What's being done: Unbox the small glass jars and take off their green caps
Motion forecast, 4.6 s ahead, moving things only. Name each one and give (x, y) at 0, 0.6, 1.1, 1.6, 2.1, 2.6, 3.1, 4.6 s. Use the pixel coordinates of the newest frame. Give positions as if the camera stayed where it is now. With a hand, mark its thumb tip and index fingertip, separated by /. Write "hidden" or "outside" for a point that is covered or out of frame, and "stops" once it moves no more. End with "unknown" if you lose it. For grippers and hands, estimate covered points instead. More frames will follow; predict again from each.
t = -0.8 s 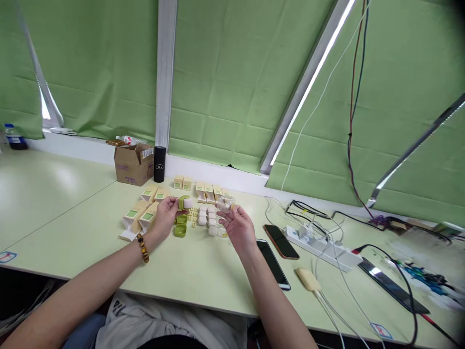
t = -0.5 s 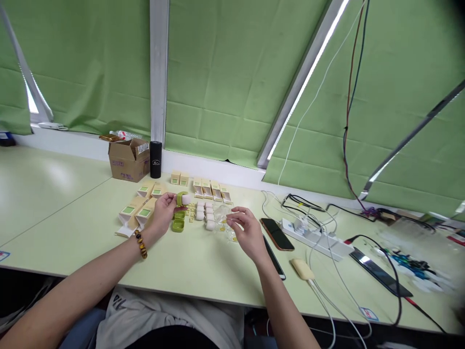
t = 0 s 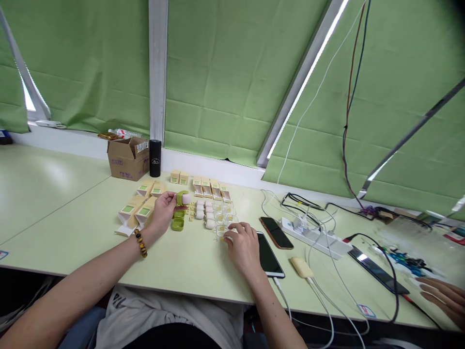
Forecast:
small white glass jar: (187, 200) (187, 200) (189, 203) (194, 206) (199, 203) hidden hidden (197, 206)
green jar cap: (179, 200) (180, 199) (182, 203) (189, 207) (196, 209) (189, 204) stops
left hand: (182, 194)/(179, 197) (183, 196)/(179, 197) (188, 200)/(183, 200) (196, 210)/(194, 210) (194, 211)/(193, 200) (196, 213)/(191, 199) (188, 200)/(196, 208) (197, 211)/(198, 200)
right hand: (229, 237)/(224, 238) (231, 232)/(225, 224) (189, 212)/(193, 196) (192, 213)/(197, 201) (197, 211)/(203, 202) (199, 215)/(206, 201) (197, 216)/(202, 201) (199, 214)/(195, 199)

